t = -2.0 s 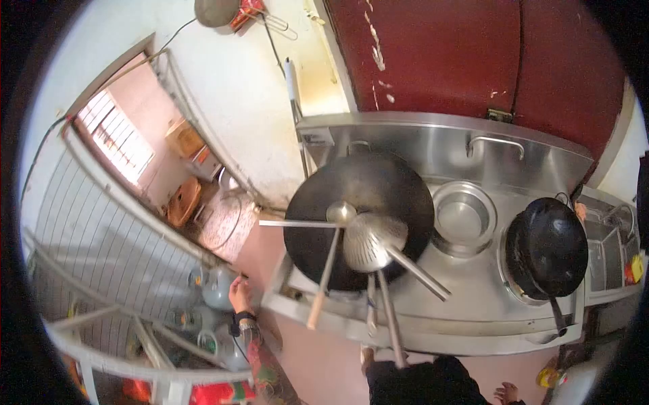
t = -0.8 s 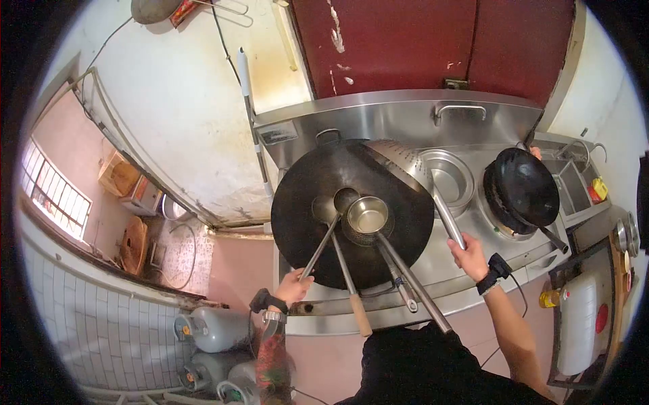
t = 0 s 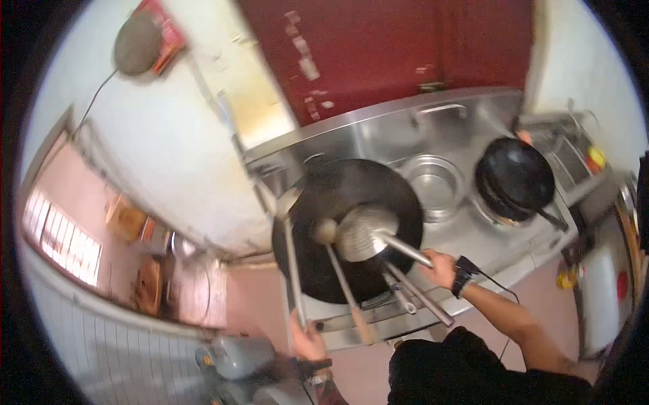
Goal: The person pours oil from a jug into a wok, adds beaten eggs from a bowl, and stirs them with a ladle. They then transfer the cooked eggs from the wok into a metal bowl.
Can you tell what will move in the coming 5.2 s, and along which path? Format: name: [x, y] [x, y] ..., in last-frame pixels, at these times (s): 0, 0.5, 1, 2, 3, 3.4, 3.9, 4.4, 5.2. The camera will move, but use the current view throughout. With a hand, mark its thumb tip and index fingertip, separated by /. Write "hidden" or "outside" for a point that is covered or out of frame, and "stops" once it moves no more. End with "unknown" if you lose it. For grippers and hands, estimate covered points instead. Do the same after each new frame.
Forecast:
long steel ladle: [291, 248] [441, 236] [585, 199] [541, 164] [531, 187] [538, 159] [537, 175] [530, 189] [538, 178]
left hand: [311, 324]/[299, 315] [467, 309]/[468, 314] [592, 264]/[588, 261] [558, 212]/[559, 212] [483, 337]/[481, 337] [502, 309]/[496, 310] [508, 303]/[502, 305] [508, 308]/[503, 308] [503, 310]/[500, 311]
right hand: [422, 267]/[423, 254] [515, 282]/[505, 274] [599, 246]/[595, 243] [578, 180]/[577, 185] [567, 188]/[563, 184] [572, 188]/[571, 180] [574, 193]/[574, 195] [564, 202]/[562, 198] [569, 193]/[564, 194]

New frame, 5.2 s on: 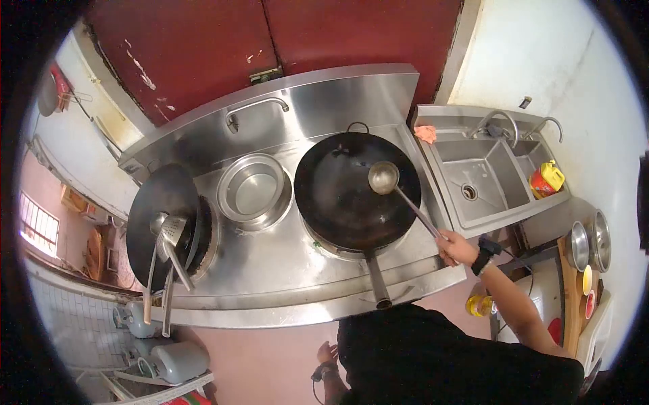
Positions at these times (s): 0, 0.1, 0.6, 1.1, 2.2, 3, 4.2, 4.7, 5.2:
long steel ladle: [408, 200] [400, 200] [391, 198] [380, 199] [400, 206] [401, 227] [409, 212] [408, 234] [379, 240]
left hand: [325, 343]/[326, 341] [328, 343]/[328, 341] [326, 345]/[328, 344] [330, 343]/[329, 340] [331, 335]/[331, 333] [332, 344]/[329, 339] [355, 335]/[355, 333] [357, 315]/[360, 310] [355, 312]/[353, 304]
right hand: [436, 243]/[432, 239] [432, 239]/[430, 238] [426, 229]/[424, 220] [421, 231]/[421, 222] [439, 245]/[438, 229] [450, 257]/[445, 258] [455, 221]/[448, 213] [461, 239]/[458, 231] [428, 264]/[425, 252]

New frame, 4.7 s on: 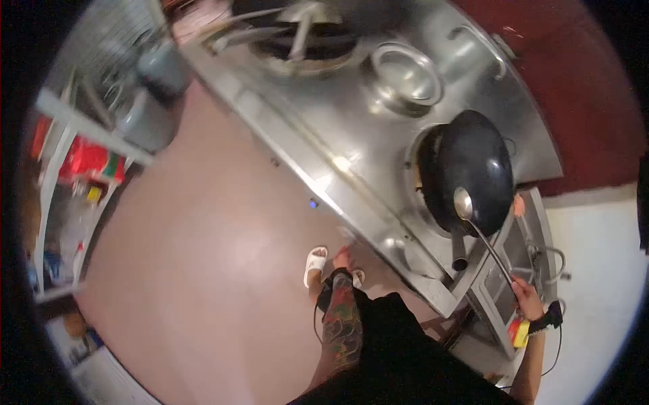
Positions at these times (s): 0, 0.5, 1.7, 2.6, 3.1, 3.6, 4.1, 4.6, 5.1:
long steel ladle: [484, 240] [471, 220] [495, 225] [477, 293] [372, 173] [377, 155] [377, 125] [371, 121] [371, 121]
left hand: [342, 249]/[346, 248] [346, 245]/[348, 237] [310, 243]/[313, 245] [308, 238]/[310, 238] [262, 273]/[263, 270] [237, 236]/[241, 235] [226, 237]/[233, 235] [259, 226]/[263, 227] [371, 318]/[372, 316]
right hand: [513, 283]/[511, 277] [491, 273]/[490, 265] [481, 298]/[489, 291] [433, 346]/[432, 349] [382, 291]/[380, 283] [342, 218]/[346, 220] [338, 169]/[346, 173] [354, 212]/[366, 208] [374, 396]/[372, 394]

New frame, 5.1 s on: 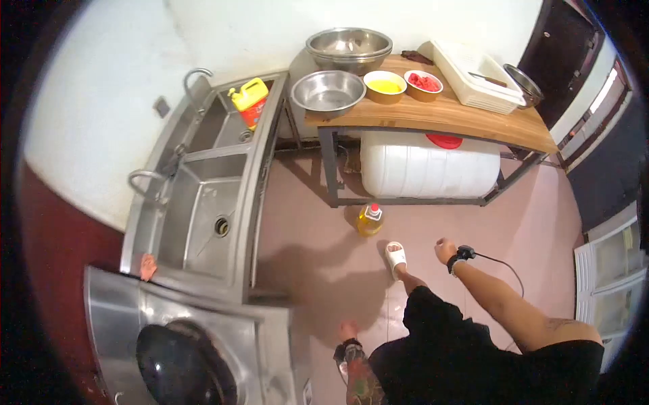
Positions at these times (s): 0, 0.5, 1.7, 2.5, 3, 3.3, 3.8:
clear cooking oil jug: [370, 220] [370, 219] [363, 260] [257, 329] [231, 332] [225, 337] [220, 334]
small red bottle cap: [374, 208] [374, 207] [418, 110] stops
left hand: [354, 322]/[352, 320] [373, 228]/[370, 225] [388, 227]/[381, 231] [167, 403]/[163, 395] [164, 385]/[150, 386] [161, 388]/[150, 390] [157, 387]/[145, 389]
right hand: [432, 245]/[432, 246] [371, 205]/[374, 200] [400, 127]/[402, 123] [249, 328]/[251, 331] [226, 342]/[230, 343] [221, 349]/[225, 349] [218, 352]/[222, 352]

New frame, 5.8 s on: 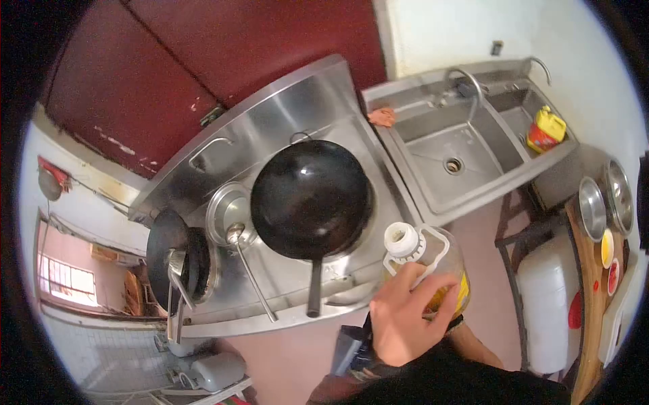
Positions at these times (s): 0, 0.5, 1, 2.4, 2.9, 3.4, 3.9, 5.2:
long steel ladle: [249, 271] hidden hidden hidden hidden hidden hidden [235, 266]
clear cooking oil jug: [431, 271] [497, 303] [467, 303] [469, 287] stops
bowl of beaten eggs: [606, 248] [606, 248] [606, 248] [606, 248] [604, 253] [602, 258] [546, 280] [231, 370]
left hand: [448, 288]/[447, 280] [510, 317]/[501, 320] [433, 290]/[428, 282] unknown
right hand: [425, 279]/[417, 278] [511, 317]/[501, 318] [469, 301]/[468, 300] unknown

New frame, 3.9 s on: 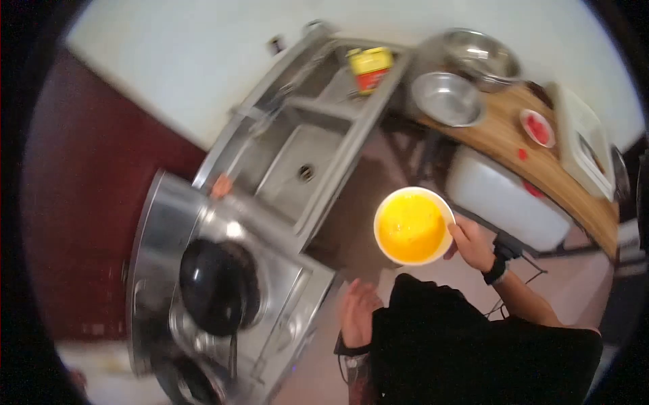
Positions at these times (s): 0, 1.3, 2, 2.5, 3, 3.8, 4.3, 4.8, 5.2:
long steel ladle: hidden [197, 377] [174, 343] [160, 366] [255, 194] outside outside outside outside
bowl of beaten eggs: [414, 227] outside outside outside outside outside outside outside outside
left hand: [351, 297]/[355, 281] outside outside outside outside outside outside outside outside
right hand: [452, 224]/[444, 229] [234, 392]/[239, 390] [222, 336]/[233, 335] [222, 363]/[226, 363] [323, 192]/[327, 190] [424, 384]/[425, 394] outside [449, 367]/[447, 371] outside

